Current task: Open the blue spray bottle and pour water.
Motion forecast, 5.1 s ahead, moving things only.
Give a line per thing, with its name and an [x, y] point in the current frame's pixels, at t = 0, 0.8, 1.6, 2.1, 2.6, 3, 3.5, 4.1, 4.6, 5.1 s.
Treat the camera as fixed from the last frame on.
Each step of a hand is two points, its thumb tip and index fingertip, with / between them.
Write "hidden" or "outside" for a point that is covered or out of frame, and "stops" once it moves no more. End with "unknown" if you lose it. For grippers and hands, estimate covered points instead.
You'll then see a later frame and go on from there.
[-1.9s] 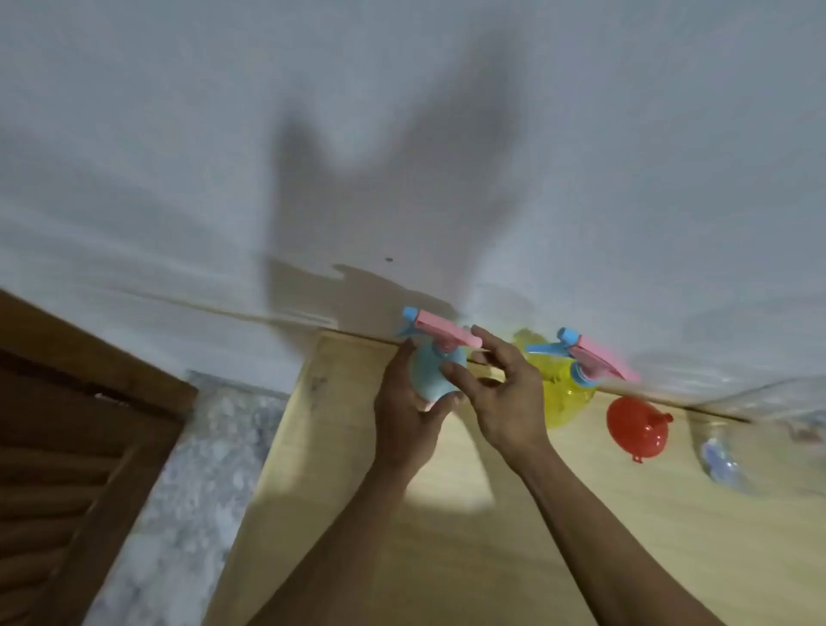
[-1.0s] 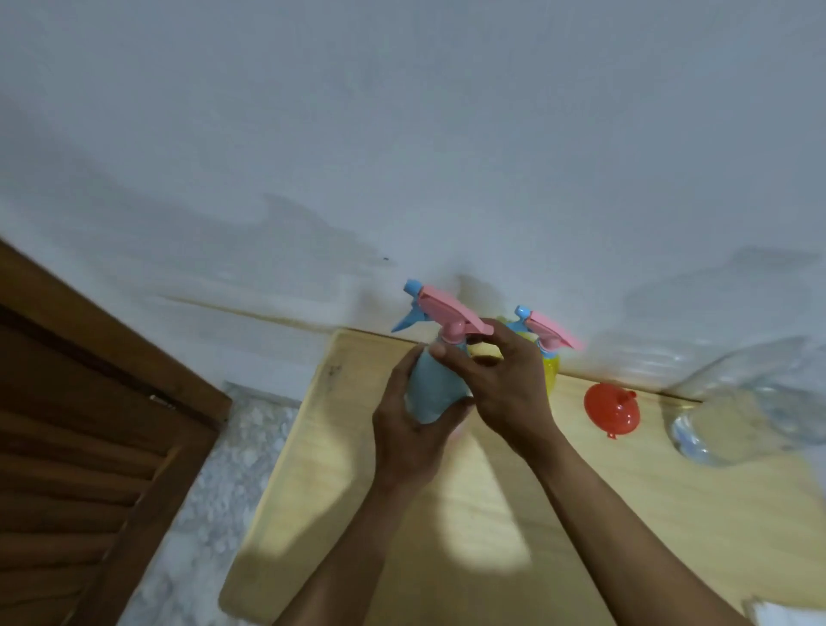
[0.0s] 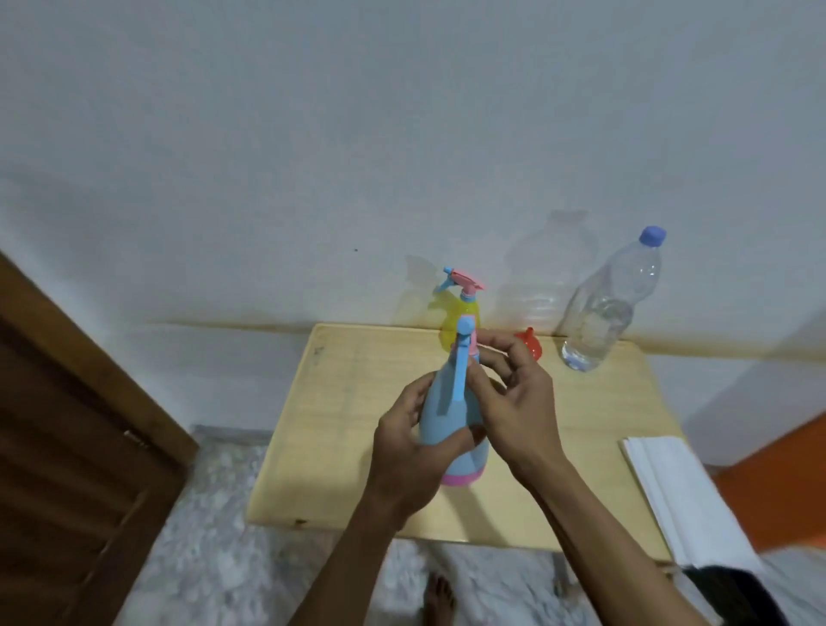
blue spray bottle body: [452, 421] [538, 459] [492, 449] [488, 464] [443, 450] [418, 421] [423, 426] stops
pink and blue spray head: [465, 346] [566, 336] [515, 333] [508, 351] [632, 270] [531, 347] [481, 404] [478, 409] stops
left hand: [479, 430]/[450, 378] [582, 495]/[530, 411] [536, 473]/[486, 404] [528, 491]/[485, 427] [472, 474]/[433, 420] [439, 435]/[405, 396] [444, 433]/[413, 406] [446, 432]/[415, 403] [445, 431]/[413, 405] [442, 439]/[414, 404]
right hand: [461, 360]/[469, 342] [572, 384]/[561, 380] [523, 380]/[526, 368] [510, 400]/[524, 389] [612, 316]/[612, 314] [528, 371]/[535, 369] [486, 412]/[491, 421] [483, 407]/[493, 417] [509, 342]/[540, 333] [506, 343]/[527, 340]

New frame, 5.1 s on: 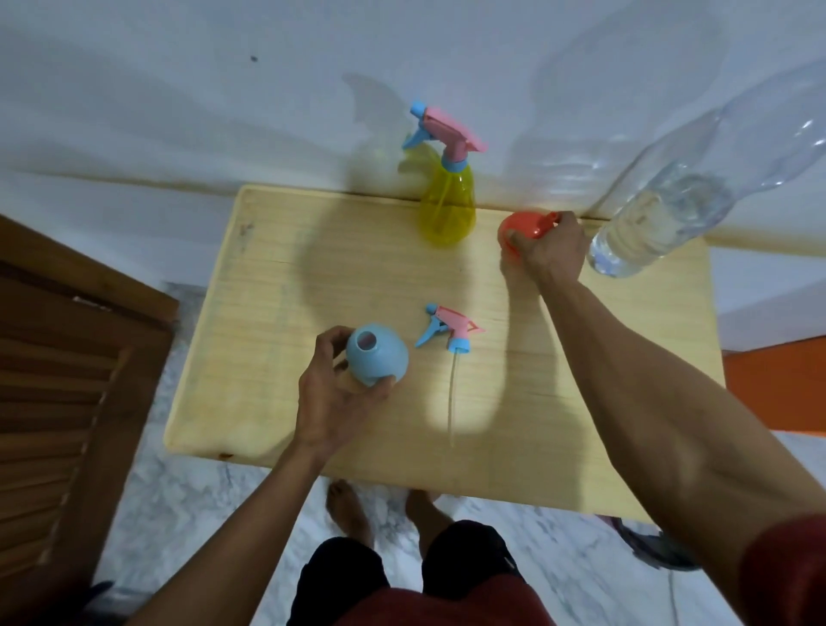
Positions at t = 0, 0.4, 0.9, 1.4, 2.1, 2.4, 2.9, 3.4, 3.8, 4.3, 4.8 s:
red funnel: [524, 232] [492, 263] [444, 272] [366, 301] [361, 332] stops
clear plastic water bottle: [710, 181] [710, 181] [710, 181] [710, 181] [710, 181] [710, 181] [710, 181] [710, 181] [732, 154] [728, 161] [708, 278]
left hand: [392, 380]/[354, 333] [396, 386]/[355, 338] [394, 387]/[354, 336] [390, 383]/[353, 335] [394, 385]/[351, 330] [394, 396]/[344, 338] [462, 435]/[439, 408] [705, 263]/[623, 209] [803, 172]/[702, 110] [805, 172]/[712, 113] [804, 332]/[687, 226]
right hand: [508, 233]/[542, 226] [475, 260]/[503, 251] [431, 288]/[469, 232] [358, 343]/[404, 276] [369, 379]/[400, 305] [417, 397]/[457, 339] [582, 377]/[614, 359] outside outside outside outside

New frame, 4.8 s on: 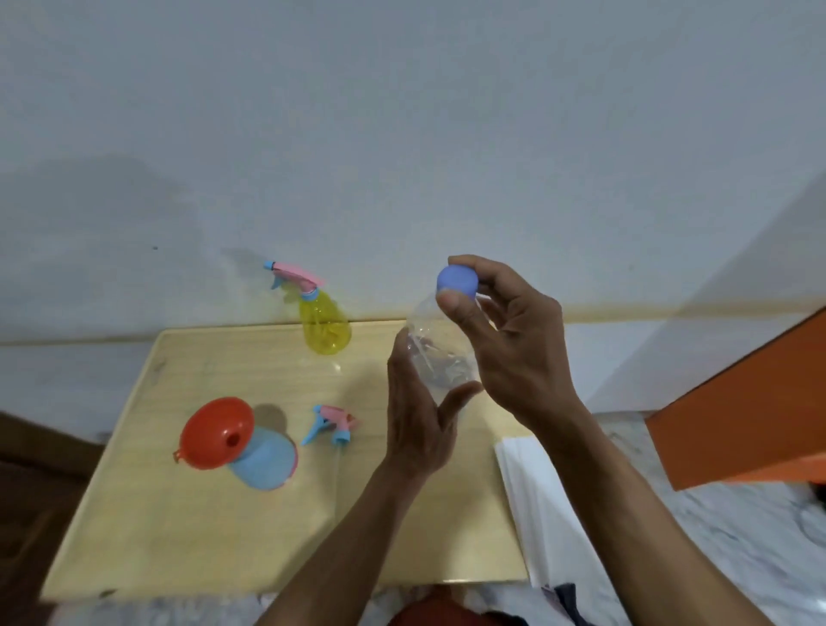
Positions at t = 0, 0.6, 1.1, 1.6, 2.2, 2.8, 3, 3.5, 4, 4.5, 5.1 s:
clear plastic water bottle: [441, 348] [409, 464] [413, 455] stops
blue bottle cap: [457, 280] [400, 458] [404, 450] [404, 452] [404, 446] [402, 447] [407, 429] [478, 475] [473, 485] hidden hidden
left hand: [473, 373]/[411, 318] [441, 516]/[371, 439] [435, 515]/[365, 442] [434, 514]/[371, 437] [436, 515]/[373, 438] [433, 515]/[378, 441] [432, 518]/[373, 438] [434, 509]/[373, 439] [429, 510]/[368, 444] [434, 519]/[373, 441] [230, 467]/[147, 440]
right hand: [440, 292]/[450, 261] [384, 468]/[388, 442] [375, 474]/[403, 436] [372, 477]/[403, 442] [382, 469]/[388, 423] [365, 478]/[397, 419] [383, 447]/[398, 406] [470, 489]/[480, 470] [471, 493]/[476, 476] [405, 555]/[427, 468] [348, 512]/[429, 432]

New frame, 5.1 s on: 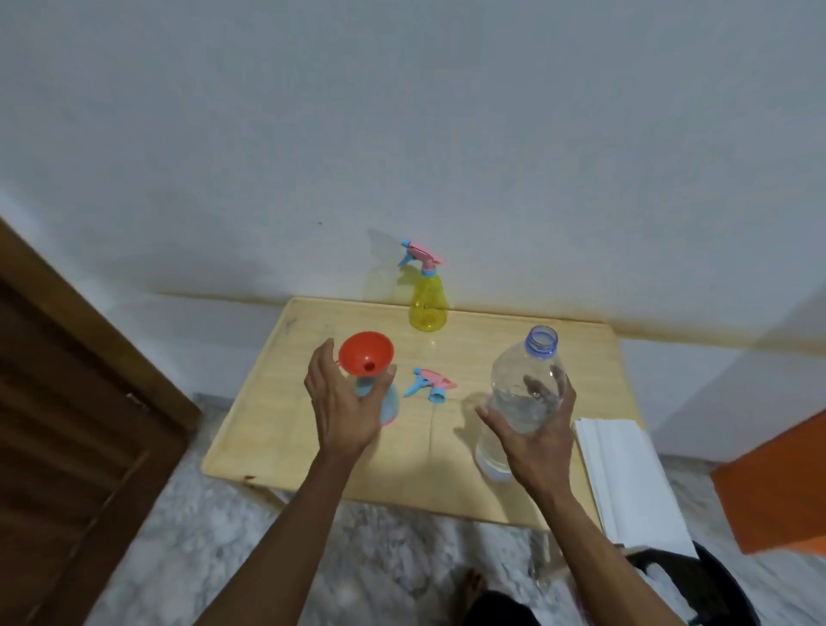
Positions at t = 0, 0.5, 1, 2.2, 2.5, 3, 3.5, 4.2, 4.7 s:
clear plastic water bottle: [520, 400] [517, 374] [478, 306] [482, 373] [481, 372] [479, 371] [481, 371] [476, 369] [530, 353]
left hand: [393, 367]/[334, 341] [393, 371]/[346, 343] [388, 379]/[347, 342] [382, 377]/[362, 338] [381, 374]/[362, 336] [381, 374]/[360, 339] [380, 373]/[361, 339] [381, 375]/[356, 335] [383, 382]/[356, 340]
right hand: [479, 415]/[550, 364] [484, 375]/[552, 323] [452, 316]/[486, 237] [444, 372]/[417, 316] [442, 373]/[413, 317] [445, 372]/[415, 317] [448, 374]/[417, 319] [442, 358]/[457, 288] [507, 345]/[565, 302]

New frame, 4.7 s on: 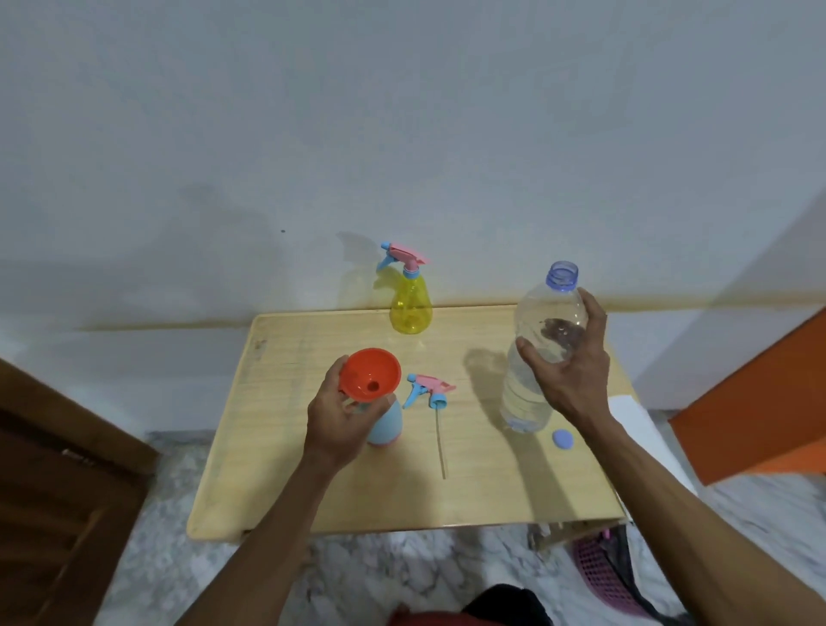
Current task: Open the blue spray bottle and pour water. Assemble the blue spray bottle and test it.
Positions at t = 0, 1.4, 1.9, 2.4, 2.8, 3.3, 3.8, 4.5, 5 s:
blue spray bottle body: [383, 422] [383, 422] [383, 422] [383, 422] [383, 422] [383, 422] [383, 422] [376, 407] [369, 393]
pink and blue spray head: [431, 386] [431, 386] [431, 386] [431, 386] [431, 386] [431, 386] [431, 386] [425, 384] [425, 323]
red funnel: [369, 374] [352, 352] [476, 403] [476, 409] [478, 409] [464, 418] stops
clear plastic water bottle: [542, 348] [561, 355] [562, 353] [563, 350] stops
left hand: [390, 402]/[350, 360] [389, 375]/[334, 344] [508, 392]/[472, 401] [503, 397]/[456, 396] [508, 412]/[455, 389] [458, 452]/[419, 445] [397, 434]/[340, 416] [396, 424]/[366, 386] [390, 404]/[357, 374]
right hand: [519, 344]/[574, 293] [534, 354]/[600, 313] [535, 356]/[599, 316] [534, 355]/[599, 316] [535, 354]/[600, 314] [521, 420]/[547, 406] [452, 375]/[453, 367] [424, 392]/[447, 383] [416, 330]/[448, 317]

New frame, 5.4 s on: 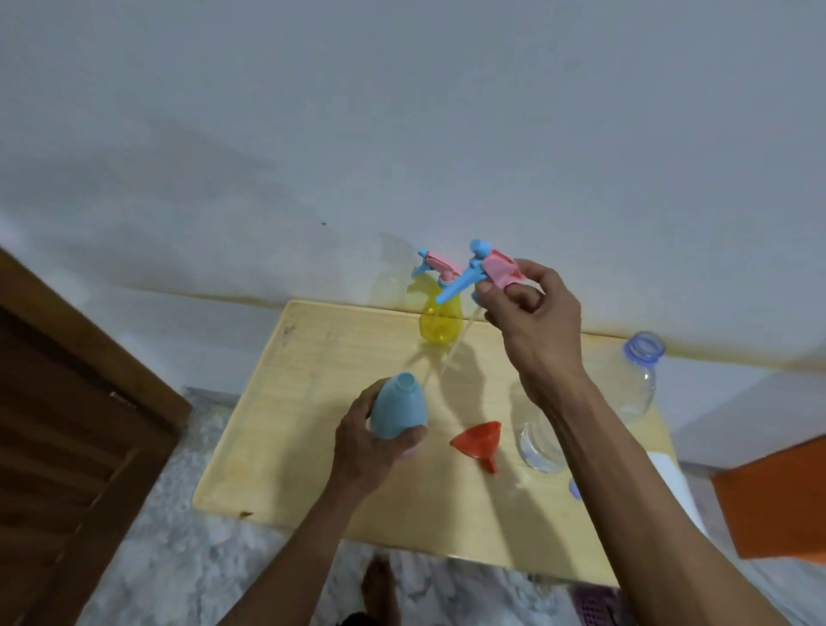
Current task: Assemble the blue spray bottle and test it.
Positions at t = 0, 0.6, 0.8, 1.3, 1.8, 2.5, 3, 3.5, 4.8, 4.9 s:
blue spray bottle body: [399, 408] [427, 464] [426, 449] [388, 409] [388, 391] [387, 377] [392, 362] [400, 359] [402, 371] [403, 374]
pink and blue spray head: [496, 268] [499, 270] [457, 302] [399, 328] [407, 287] [410, 273] [413, 256] [431, 253] [410, 270] [414, 272]
left hand: [427, 433]/[393, 383] [467, 497]/[422, 423] [461, 482]/[421, 409] [414, 432]/[383, 371] [415, 412]/[390, 344] [417, 395]/[391, 327] [425, 378]/[395, 312] [427, 380]/[409, 313] [431, 396]/[412, 324] [429, 397]/[415, 326]
right hand: [478, 289]/[506, 269] [492, 319]/[531, 276] [450, 347]/[500, 291] [377, 361]/[403, 331] [384, 329]/[393, 324] [380, 320]/[393, 300] [395, 299]/[385, 288] [401, 294]/[391, 279] [404, 320]/[412, 289] [403, 323]/[410, 284]

